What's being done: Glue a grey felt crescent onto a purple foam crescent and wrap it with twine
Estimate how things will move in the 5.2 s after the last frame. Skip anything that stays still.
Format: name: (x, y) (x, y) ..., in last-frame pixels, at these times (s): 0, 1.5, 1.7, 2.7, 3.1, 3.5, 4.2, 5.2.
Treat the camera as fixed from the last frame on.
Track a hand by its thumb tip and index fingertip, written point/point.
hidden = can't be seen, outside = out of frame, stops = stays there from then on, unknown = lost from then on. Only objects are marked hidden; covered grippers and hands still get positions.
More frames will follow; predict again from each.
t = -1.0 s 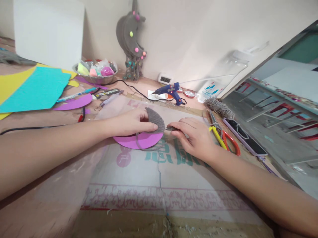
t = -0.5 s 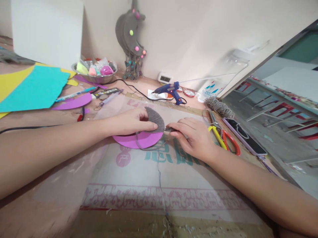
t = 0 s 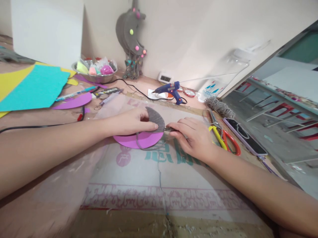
small metal thread snips: (168, 129) (175, 126) (175, 123) (179, 127) (180, 131) (178, 131) (181, 132) (169, 129)
left hand: (158, 128)/(159, 131) (162, 128)/(152, 133) (162, 127)/(154, 133) (163, 123)/(148, 133) (162, 123)/(149, 133) (161, 130)/(149, 135) (161, 126)/(147, 134) (160, 126)/(159, 131)
right hand: (171, 133)/(168, 127) (165, 127)/(168, 134) (169, 124)/(168, 132) (167, 130)/(171, 135) (167, 132)/(169, 134) (164, 133)/(168, 136) (166, 130)/(166, 134) (171, 132)/(166, 124)

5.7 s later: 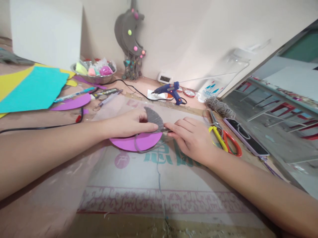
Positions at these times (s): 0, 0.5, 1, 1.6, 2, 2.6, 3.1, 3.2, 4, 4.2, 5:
small metal thread snips: (167, 130) (168, 130) (167, 130) (167, 130) (169, 129) (168, 131) (168, 130) (170, 127) (178, 133) stops
right hand: (170, 134)/(165, 125) (171, 134)/(165, 126) (169, 134)/(165, 126) (170, 134)/(165, 128) (171, 134)/(166, 125) (169, 135)/(164, 127) (169, 134)/(164, 127) (171, 133)/(165, 124) (165, 132)/(168, 138) (164, 133)/(167, 136) (166, 132)/(165, 136)

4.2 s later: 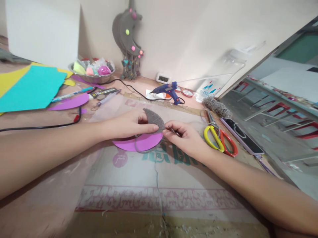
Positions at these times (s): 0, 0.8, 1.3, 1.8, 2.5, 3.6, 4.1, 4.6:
small metal thread snips: (175, 132) (177, 133) (178, 132) (175, 124) (166, 129) stops
right hand: (162, 132)/(165, 136) (163, 132)/(163, 135) (164, 131)/(165, 135) (171, 128)/(166, 121) (168, 132)/(162, 126) stops

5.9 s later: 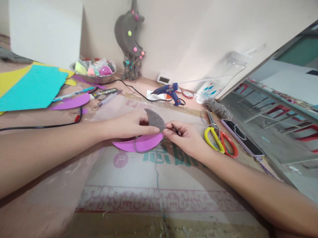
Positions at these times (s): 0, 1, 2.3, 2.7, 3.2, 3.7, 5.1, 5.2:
small metal thread snips: (177, 130) (179, 133) (168, 130) (166, 130) (167, 130) (173, 129) (176, 129) (176, 129)
left hand: (159, 132)/(161, 134) (160, 127)/(143, 133) (157, 127)/(159, 131) (156, 127)/(155, 133) (156, 128)/(156, 133) (160, 131)/(158, 136) stops
right hand: (163, 132)/(167, 137) (164, 133)/(165, 137) (170, 134)/(165, 128) (169, 134)/(165, 128) (169, 134)/(165, 129) (160, 133)/(169, 137) (164, 133)/(168, 136) (164, 133)/(168, 136)

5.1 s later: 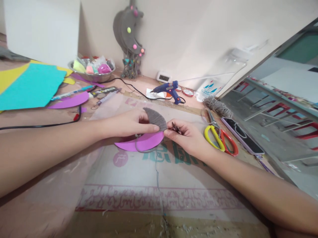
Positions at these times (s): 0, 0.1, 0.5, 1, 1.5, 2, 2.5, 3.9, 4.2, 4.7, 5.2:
small metal thread snips: (176, 128) (176, 127) (176, 122) (170, 127) stops
right hand: (164, 131)/(168, 135) (163, 131)/(168, 135) (170, 127)/(166, 126) (172, 132)/(165, 123) (170, 132)/(166, 124) stops

